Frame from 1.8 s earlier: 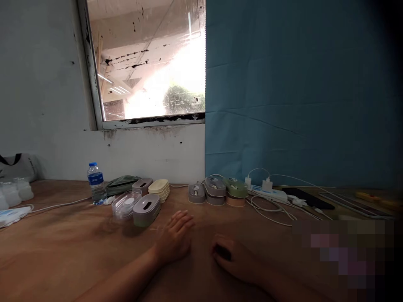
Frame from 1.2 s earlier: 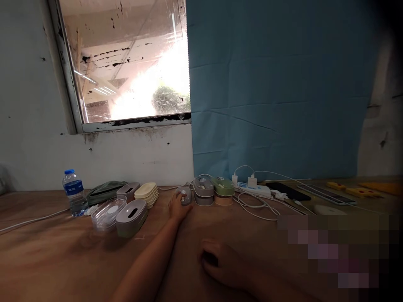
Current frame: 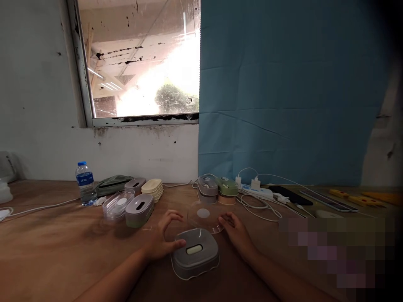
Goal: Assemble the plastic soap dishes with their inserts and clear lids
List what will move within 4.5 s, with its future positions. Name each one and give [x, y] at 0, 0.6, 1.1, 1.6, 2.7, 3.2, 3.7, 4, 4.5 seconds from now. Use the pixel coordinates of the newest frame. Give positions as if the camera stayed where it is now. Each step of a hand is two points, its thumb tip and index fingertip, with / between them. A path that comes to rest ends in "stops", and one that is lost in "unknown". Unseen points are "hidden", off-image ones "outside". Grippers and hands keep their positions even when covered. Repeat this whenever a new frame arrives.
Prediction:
gray slotted soap dish shell: [195, 253] [195, 253] [195, 253] [195, 253] [194, 251] [198, 242] [203, 236] [197, 223] [196, 234]
clear lid with white sticker: [203, 217] [205, 236] [198, 234] [166, 214] stops
cream soap dish insert: [195, 250] [195, 250] [195, 250] [195, 250] [194, 249] [198, 241] [202, 249] [206, 243] [233, 219]
left hand: [186, 241]/[184, 223] [190, 250]/[201, 241] [188, 247]/[191, 249] [169, 222]/[169, 228] [177, 227]/[177, 222] [185, 271]/[193, 247] [191, 252]/[192, 241] [187, 229]/[189, 236] [191, 245]/[187, 245]
right hand: [218, 217]/[221, 215] [217, 218]/[220, 222] [217, 216]/[216, 220] [217, 222]/[219, 222] [211, 262]/[200, 237] [212, 256]/[205, 217] [215, 234]/[209, 219] [219, 231]/[209, 216] [248, 208]/[228, 202]

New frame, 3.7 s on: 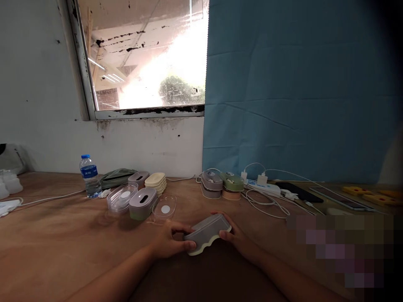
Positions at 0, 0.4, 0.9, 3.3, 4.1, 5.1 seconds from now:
gray slotted soap dish shell: [208, 232] [202, 218] [200, 229] [220, 252] [220, 252] [211, 245]
cream soap dish insert: [207, 244] [211, 239] [238, 215] [177, 189] [180, 187] [172, 189]
left hand: [195, 246]/[196, 236] [191, 224]/[192, 230] [195, 241]/[191, 240] [177, 192]/[175, 190] [185, 191]/[186, 190] [211, 281]/[217, 261]
right hand: [220, 230]/[213, 214] [224, 227]/[213, 211] [255, 204]/[233, 197] [228, 216]/[228, 216] [227, 216]/[227, 218] [230, 214]/[229, 217]

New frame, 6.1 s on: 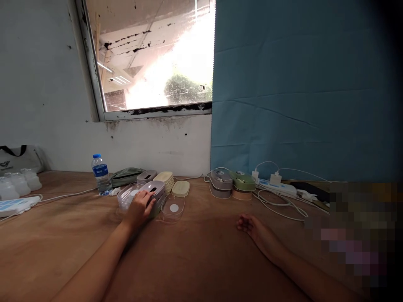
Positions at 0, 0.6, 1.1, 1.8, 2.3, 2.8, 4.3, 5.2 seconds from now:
gray slotted soap dish shell: [222, 180] [222, 180] [222, 180] [219, 180] [207, 194] [206, 235] [212, 246] [219, 260]
clear lid with white sticker: [222, 174] [222, 174] [222, 174] [219, 174] [206, 188] [205, 226] [235, 206] [221, 213]
cream soap dish insert: hidden hidden hidden hidden [206, 196] [206, 234] [210, 243] [217, 256]
left hand: [154, 200]/[156, 193] [156, 202]/[156, 192] [193, 232]/[200, 226] [180, 220]/[184, 214] [177, 215]/[184, 215] [178, 215]/[184, 215] [201, 258]/[198, 245] [196, 236]/[200, 231]
right hand: [242, 215]/[241, 218] [240, 216]/[238, 219] [220, 199]/[218, 188] [213, 183]/[214, 176] [213, 207]/[207, 191] [223, 259]/[209, 237] [254, 205]/[235, 206] [233, 209]/[232, 208]

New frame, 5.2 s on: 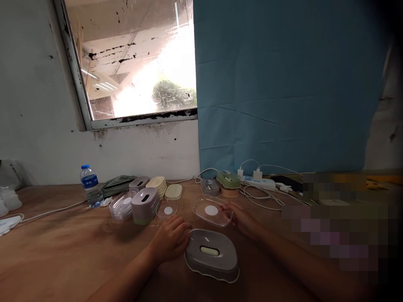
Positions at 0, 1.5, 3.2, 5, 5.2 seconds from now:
gray slotted soap dish shell: [211, 255] [211, 255] [214, 223] [219, 204] [219, 204]
clear lid with white sticker: [212, 211] [169, 208] stops
cream soap dish insert: [210, 251] [210, 251] [207, 249] hidden [177, 189]
left hand: [189, 236]/[193, 230] [160, 215]/[166, 214] [191, 266]/[192, 218] unknown
right hand: [221, 206]/[221, 205] [175, 211]/[176, 207] [218, 242]/[216, 230] [227, 223]/[222, 211] [227, 222]/[221, 210]

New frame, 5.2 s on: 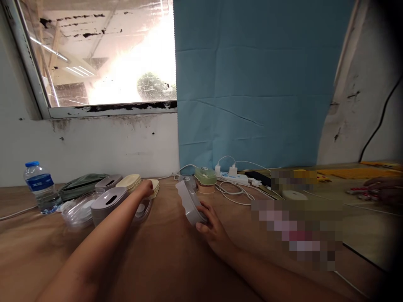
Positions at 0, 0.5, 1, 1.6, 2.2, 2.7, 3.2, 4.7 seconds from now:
gray slotted soap dish shell: [191, 203] [190, 205] [190, 205] [185, 212] [168, 191] [168, 189] [170, 193] [184, 185]
left hand: [155, 190]/[152, 189] [156, 191]/[153, 190] [156, 191]/[155, 190] [142, 229]/[153, 218] [132, 223]/[141, 216] [133, 222]/[142, 217] [133, 223]/[141, 217] [160, 189]/[158, 187]
right hand: [197, 223]/[193, 209] [197, 223]/[192, 211] [197, 224]/[192, 211] [184, 233]/[183, 218] [159, 201]/[166, 193] [161, 196]/[165, 190] [164, 202]/[168, 196] [180, 195]/[186, 190]

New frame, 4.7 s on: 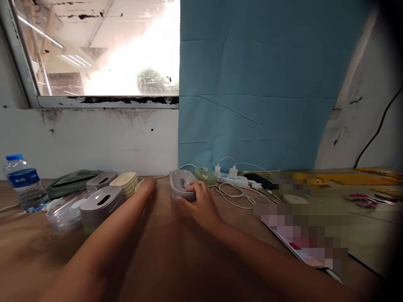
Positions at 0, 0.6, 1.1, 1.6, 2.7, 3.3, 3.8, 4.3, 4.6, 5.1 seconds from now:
cream soap dish insert: hidden [150, 192] [153, 189] [152, 191] [158, 193] [162, 192] [166, 191] [158, 187] stops
gray slotted soap dish shell: [183, 185] [190, 163] [189, 162] [175, 176] [176, 194] [184, 177] [186, 176] [182, 179] [156, 173] [140, 181]
cream soap dish insert: [143, 184] [151, 186] [153, 183] [154, 185] [159, 187] [163, 186] [167, 185] [158, 183] stops
left hand: [157, 188]/[154, 186] [166, 190]/[163, 186] [160, 185]/[155, 182] [156, 191]/[153, 188] [165, 190]/[155, 179] unknown
right hand: [180, 197]/[186, 192] [187, 170]/[194, 168] [185, 167]/[192, 166] [174, 184]/[181, 181] [177, 210]/[182, 203] [185, 192]/[191, 187] [186, 190]/[193, 186] [181, 191]/[186, 190] [150, 182]/[159, 180] [136, 185]/[144, 182]

